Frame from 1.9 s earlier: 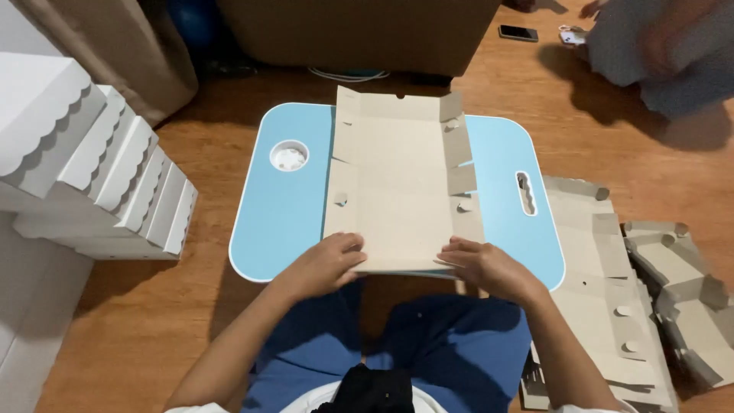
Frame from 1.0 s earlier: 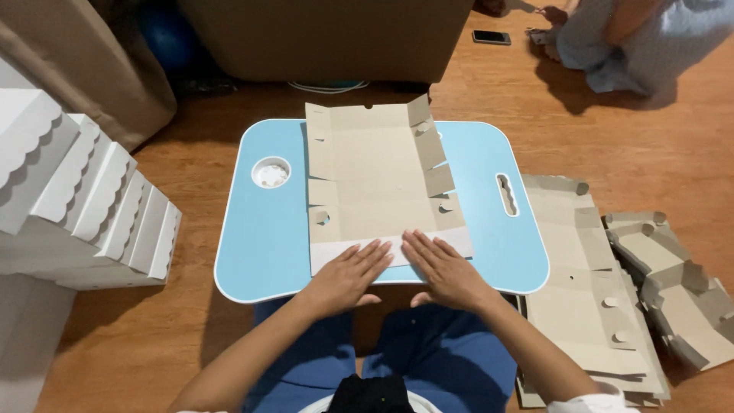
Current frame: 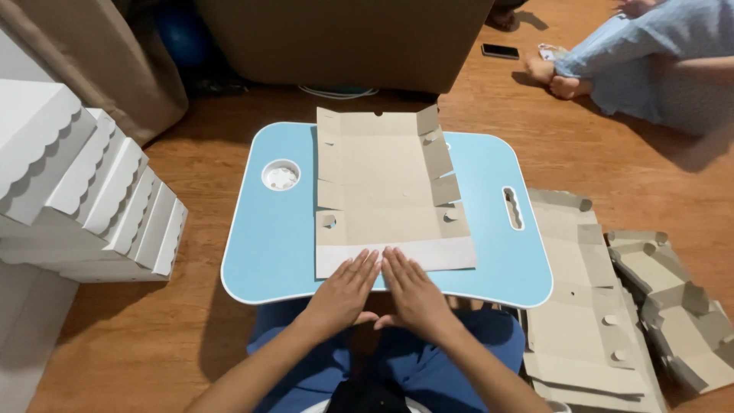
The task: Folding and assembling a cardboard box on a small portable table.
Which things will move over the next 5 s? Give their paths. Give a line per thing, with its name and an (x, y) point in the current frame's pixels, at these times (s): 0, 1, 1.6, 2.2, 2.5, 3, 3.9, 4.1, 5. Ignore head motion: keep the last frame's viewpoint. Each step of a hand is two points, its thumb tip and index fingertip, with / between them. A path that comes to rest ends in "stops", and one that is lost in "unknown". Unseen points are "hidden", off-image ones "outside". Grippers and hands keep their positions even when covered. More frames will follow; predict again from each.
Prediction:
white and brown cardboard box blank: (388, 189) (402, 238) (398, 235) (396, 228) (393, 230) (394, 227) (393, 224) (394, 221) (397, 231)
left hand: (375, 320)/(381, 265) (338, 278)/(343, 263) (333, 226)/(340, 202) (393, 260)/(398, 231) (381, 253)/(375, 224) (369, 247)/(375, 218) (391, 246)/(388, 222) (393, 246)/(389, 222) (388, 217)/(382, 194)
right hand: (375, 330)/(382, 262) (490, 275)/(480, 270) (448, 233)/(452, 216) (377, 258)/(383, 224) (426, 250)/(440, 225) (401, 243)/(409, 217) (401, 182)/(402, 164) (398, 184)/(400, 165) (396, 205)/(396, 204)

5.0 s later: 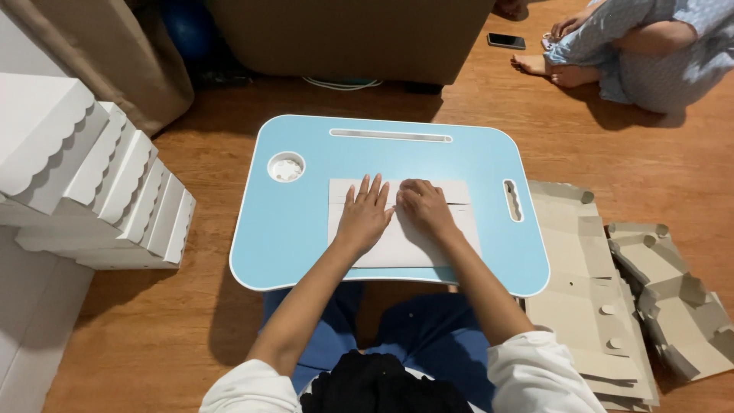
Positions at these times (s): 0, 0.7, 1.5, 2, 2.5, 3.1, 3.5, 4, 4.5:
white and brown cardboard box blank: (401, 223) (391, 224) (392, 224) (399, 222) (399, 218) (398, 198) (399, 197) (392, 197) (402, 195)
left hand: (394, 209)/(388, 186) (361, 206)/(345, 182) (361, 207)/(355, 182) (379, 201)/(370, 178) (370, 195)/(358, 174) (370, 175)/(359, 155) (402, 178)/(395, 156) (362, 178)/(355, 158) (361, 178)/(354, 158)
right hand: (401, 198)/(400, 197) (420, 195)/(435, 179) (417, 195)/(433, 178) (434, 192)/(453, 177) (435, 187)/(454, 170) (409, 171)/(421, 155) (430, 166)/(446, 152) (432, 171)/(442, 152) (411, 175)/(428, 158)

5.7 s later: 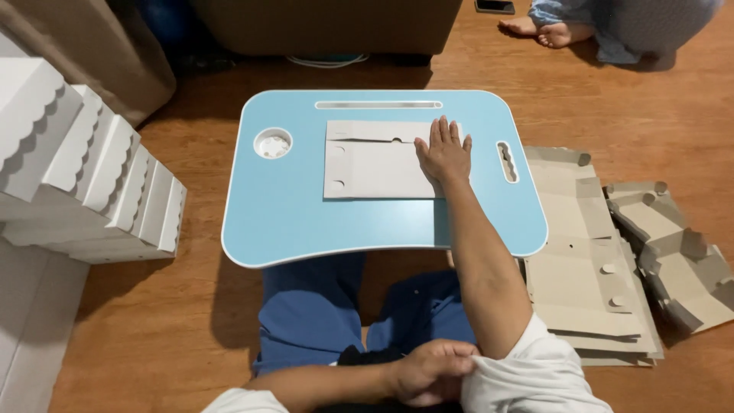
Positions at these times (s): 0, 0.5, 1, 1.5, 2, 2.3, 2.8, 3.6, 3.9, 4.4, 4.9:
right hand: (419, 137)/(437, 119) (417, 135)/(436, 121) (417, 135)/(433, 121) (414, 135)/(430, 120) (386, 138)/(399, 127) (401, 139)/(416, 126) (375, 143)/(386, 125) (454, 134)/(466, 121) (465, 151)/(476, 141) (458, 160)/(478, 131) (484, 192)/(493, 167)

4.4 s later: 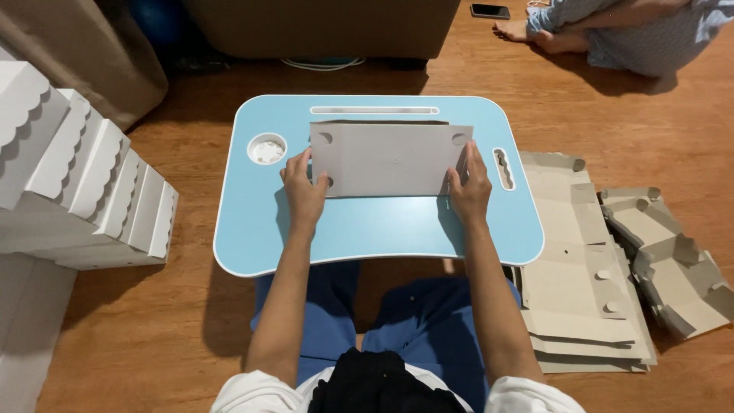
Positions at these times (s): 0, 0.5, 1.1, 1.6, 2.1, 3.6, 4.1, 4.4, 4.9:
white and brown cardboard box blank: (390, 159) (387, 166) (387, 184) (385, 184) (384, 185) (389, 182) (391, 175) (389, 173) (387, 170)
left hand: (322, 175)/(309, 151) (313, 195)/(314, 189) (282, 236)/(299, 209) (380, 269)/(381, 236) (340, 259)/(327, 219) (331, 253)/(345, 251) (355, 257)/(356, 236) (354, 253)/(354, 239) (380, 263)/(378, 244)
right hand: (452, 167)/(471, 140) (477, 200)/(486, 175) (488, 224)/(477, 209) (374, 265)/(383, 231) (435, 250)/(451, 222) (453, 259)/(461, 248) (427, 258)/(424, 250) (410, 263)/(419, 250) (404, 249)/(409, 243)

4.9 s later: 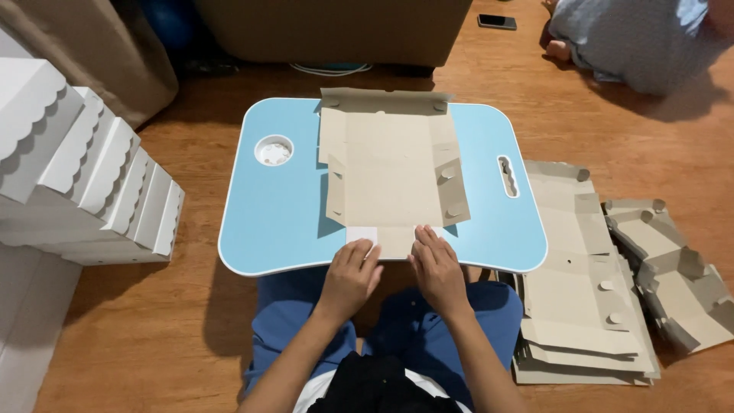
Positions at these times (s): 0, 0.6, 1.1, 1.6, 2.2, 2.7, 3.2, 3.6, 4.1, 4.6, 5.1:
left hand: (383, 265)/(382, 247) (403, 283)/(409, 242) (405, 284)/(410, 243) (360, 236)/(352, 202) (357, 203)/(366, 188) (414, 218)/(399, 191) (422, 228)/(419, 205) (424, 230)/(414, 214) (316, 170)/(311, 154) (367, 150)/(353, 137) (403, 188)/(383, 161)
right hand: (408, 252)/(413, 246) (479, 210)/(487, 194) (421, 198)/(420, 195) (400, 204)/(411, 185) (399, 205)/(412, 185) (404, 203)/(414, 184) (453, 183)/(458, 171) (425, 155)/(434, 136) (400, 171)/(409, 156) (399, 172)/(408, 156) (408, 170)/(418, 153)

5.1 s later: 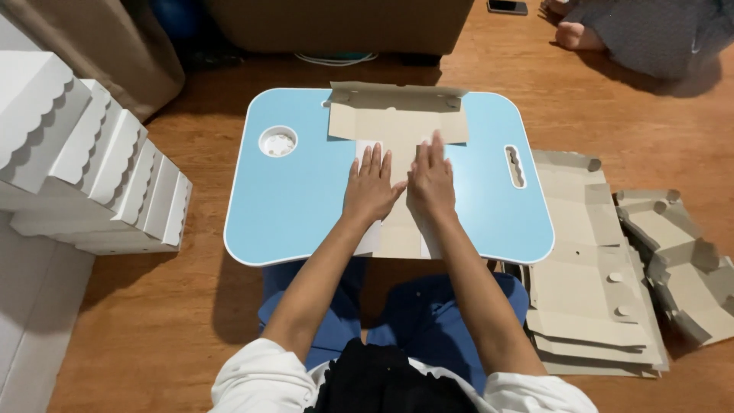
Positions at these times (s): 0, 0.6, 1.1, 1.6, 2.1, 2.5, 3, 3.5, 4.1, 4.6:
white and brown cardboard box blank: (398, 168) (396, 167) (398, 170) (398, 171) (399, 173) (400, 176) (399, 176) (401, 189) stops
left hand: (408, 180)/(389, 154) (407, 185)/(374, 154) (408, 189)/(375, 158) (375, 147)/(361, 130) (358, 118)/(355, 106) (362, 130)/(367, 124) (378, 130)/(371, 114) (366, 135)/(370, 122) (389, 140)/(372, 119) (387, 141)/(367, 118)
right hand: (414, 162)/(424, 145) (450, 138)/(445, 142) (449, 123)/(467, 105) (400, 132)/(416, 117) (399, 132)/(415, 117) (401, 130)/(416, 117) (396, 133)/(419, 119) (423, 117)/(423, 129) (429, 130)/(427, 129) (428, 127)/(445, 97)

